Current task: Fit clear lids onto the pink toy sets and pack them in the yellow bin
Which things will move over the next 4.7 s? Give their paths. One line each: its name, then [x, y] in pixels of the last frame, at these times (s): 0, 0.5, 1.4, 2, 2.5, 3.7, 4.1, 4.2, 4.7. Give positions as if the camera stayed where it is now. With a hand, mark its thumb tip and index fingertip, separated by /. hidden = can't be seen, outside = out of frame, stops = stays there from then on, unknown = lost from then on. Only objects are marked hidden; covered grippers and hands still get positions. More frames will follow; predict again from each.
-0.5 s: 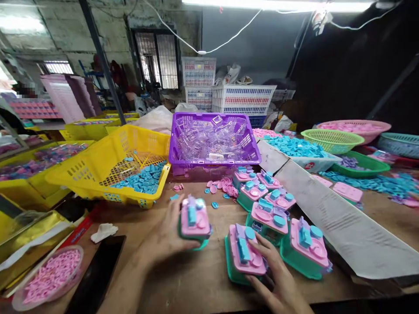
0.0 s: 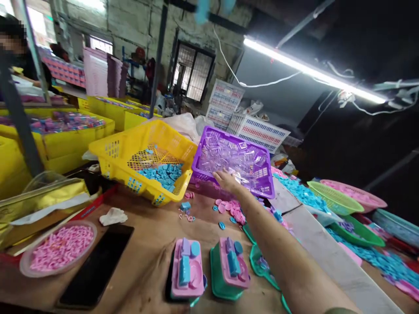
pink and teal toy set: [202, 250] [189, 266] [189, 267] [189, 268] [193, 272] [168, 267] [157, 254] stops
pink and teal toy set: [230, 268] [230, 268] [230, 268] [230, 268] [230, 268] [230, 268] [222, 272] [221, 272] [226, 280]
clear plastic lid: hidden [222, 198] [190, 263] [183, 265] [182, 267] [170, 254] [158, 242] stops
right hand: [214, 170]/[215, 176] [216, 192]/[216, 180] [181, 256]/[168, 237] [174, 263]/[164, 242] [176, 264]/[165, 247] [161, 255]/[161, 226] [229, 256]/[224, 236] [231, 242]/[226, 224] [208, 165]/[209, 163]

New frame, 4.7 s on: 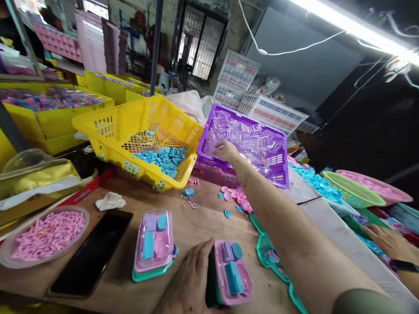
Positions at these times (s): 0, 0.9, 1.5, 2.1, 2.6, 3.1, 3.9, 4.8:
pink and teal toy set: [230, 273] [232, 274] [232, 276] [231, 273] [232, 276] [236, 276] [236, 276] [239, 279]
clear plastic lid: hidden [225, 151] [257, 199] [251, 245] [235, 262] [257, 291] [245, 283] [241, 280]
left hand: outside/[214, 241] outside/[218, 244] outside/[219, 246] outside/[220, 249] outside/[223, 248] outside/[223, 251] outside/[222, 251] [221, 270]/[226, 255]
right hand: [215, 150]/[216, 148] [225, 152]/[227, 148] [264, 213]/[249, 195] [253, 221]/[243, 231] [229, 236]/[230, 232] [235, 309]/[227, 257] [229, 289]/[215, 256] [230, 286]/[219, 255]

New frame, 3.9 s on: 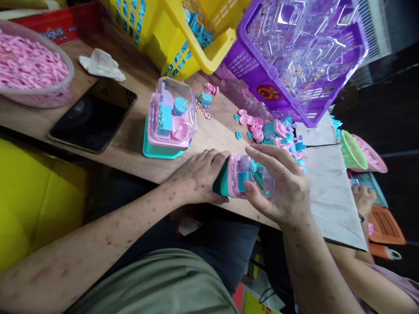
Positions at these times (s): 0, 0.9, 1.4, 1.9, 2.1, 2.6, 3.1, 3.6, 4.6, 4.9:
pink and teal toy set: [237, 177] [242, 178] [225, 174] [204, 147] [208, 142] stops
pink and teal toy set: [293, 202] [293, 202] [293, 202] [293, 202] [293, 202] [248, 196] [239, 182] [244, 188] [244, 182] [246, 182]
clear plastic lid: [260, 178] [252, 177] [234, 168] [215, 134] stops
clear plastic lid: hidden hidden hidden hidden hidden hidden hidden [325, 66] [263, 181] [264, 182]
left hand: [223, 197]/[234, 157] [233, 167]/[239, 159] [227, 173]/[234, 145] [211, 164]/[207, 125] [230, 176]/[230, 138] [231, 221]/[249, 176] [215, 179]/[234, 164] [232, 206]/[246, 163] [236, 202]/[251, 161] [235, 202]/[251, 161]
right hand: [243, 179]/[245, 149] [245, 177]/[241, 153] [235, 170]/[243, 134] [216, 130]/[234, 101] [294, 175]/[307, 157] [264, 220]/[295, 201] [271, 33]/[270, 26] [362, 17]/[336, 32] [266, 172]/[259, 152] [264, 178]/[258, 156]

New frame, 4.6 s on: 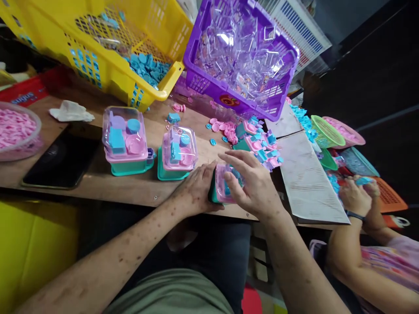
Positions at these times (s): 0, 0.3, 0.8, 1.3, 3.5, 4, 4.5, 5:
pink and teal toy set: [225, 184] [227, 184] [228, 184] [226, 184] [203, 148] stops
pink and teal toy set: hidden hidden hidden hidden hidden [235, 187] [234, 195] [232, 191]
clear plastic lid: [234, 180] [232, 180] [230, 181] [231, 182] [206, 141] stops
clear plastic lid: hidden hidden hidden hidden hidden [237, 61] [264, 118] [243, 189]

